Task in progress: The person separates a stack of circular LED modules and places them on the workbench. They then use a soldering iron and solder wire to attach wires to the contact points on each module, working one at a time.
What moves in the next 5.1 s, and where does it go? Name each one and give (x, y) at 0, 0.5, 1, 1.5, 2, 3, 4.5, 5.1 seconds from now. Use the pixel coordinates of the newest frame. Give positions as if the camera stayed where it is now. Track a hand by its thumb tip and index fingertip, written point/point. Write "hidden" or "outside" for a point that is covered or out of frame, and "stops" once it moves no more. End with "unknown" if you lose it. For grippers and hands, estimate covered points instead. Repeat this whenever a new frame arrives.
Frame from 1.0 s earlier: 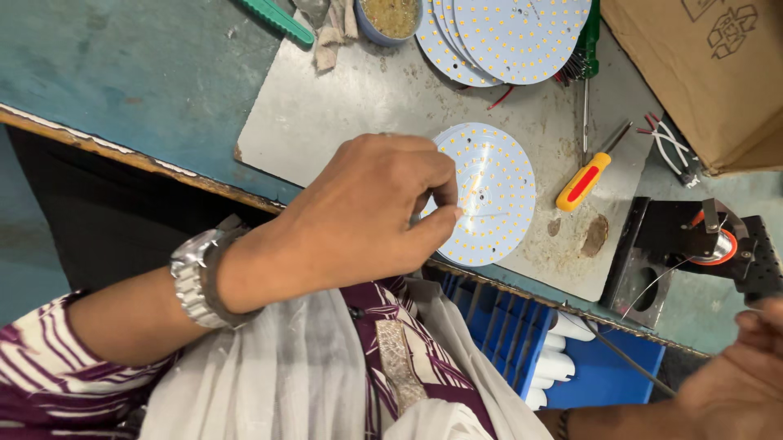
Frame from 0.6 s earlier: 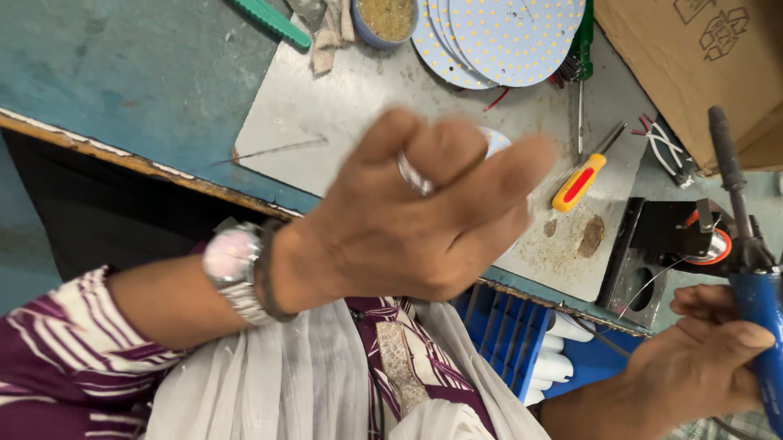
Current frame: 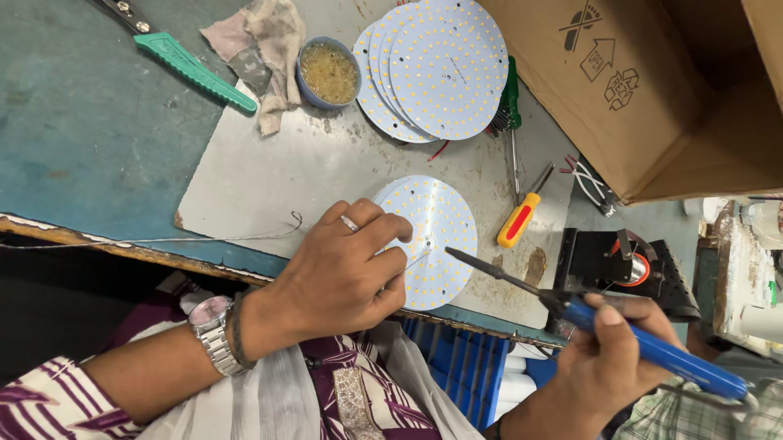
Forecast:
blue soldering iron: (587, 318) (577, 308) (577, 301) (590, 316) (614, 311) (594, 312) (578, 303) (567, 302)
thin solder wire: (232, 238) (231, 238) (232, 239) (132, 318) (329, 295) (262, 246) stops
round white LED module: (422, 242) (422, 242) (422, 242) (422, 242) (388, 254) (433, 59) stops
left hand: (398, 277)/(392, 267) (404, 274)/(403, 257) (407, 276)/(407, 257) (371, 305)/(366, 287) (326, 290)/(322, 291) (402, 261)/(398, 248) (398, 273)/(399, 255) (402, 269)/(402, 252)
right hand: (613, 313)/(610, 316) (590, 298)/(586, 301) (592, 288)/(586, 288) (613, 310)/(604, 311) (655, 317)/(634, 318) (624, 312)/(607, 311) (599, 296)/(593, 296) (585, 295)/(575, 296)

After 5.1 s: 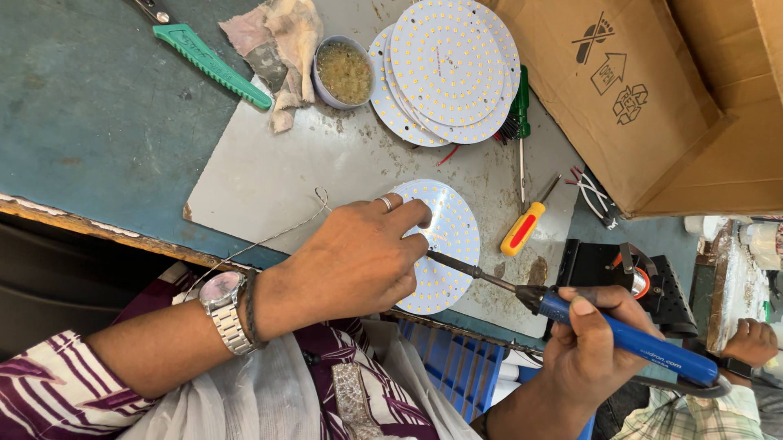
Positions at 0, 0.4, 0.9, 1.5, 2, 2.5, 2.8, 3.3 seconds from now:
blue soldering iron: (568, 312) (567, 311) (577, 314) (636, 332) (585, 315) (555, 302) (555, 299) (569, 310)
thin solder wire: (262, 242) (264, 240) (247, 289) (297, 269) (285, 222) (282, 227) (286, 226) (282, 231)
round white LED module: (426, 246) (426, 246) (423, 252) (490, 60) (456, 65) stops
left hand: (405, 271)/(406, 255) (409, 267)/(408, 253) (371, 338)/(365, 325) (469, 84)/(455, 79) (419, 246)/(413, 238) (408, 257)/(406, 243) (410, 255)/(407, 244) (406, 266)/(408, 250)
right hand: (586, 305)/(577, 305) (590, 304)/(586, 304) (601, 309)/(590, 309) (679, 341)/(659, 343) (616, 314)/(602, 315) (581, 297)/(571, 295) (577, 294)/(569, 290) (592, 306)/(583, 305)

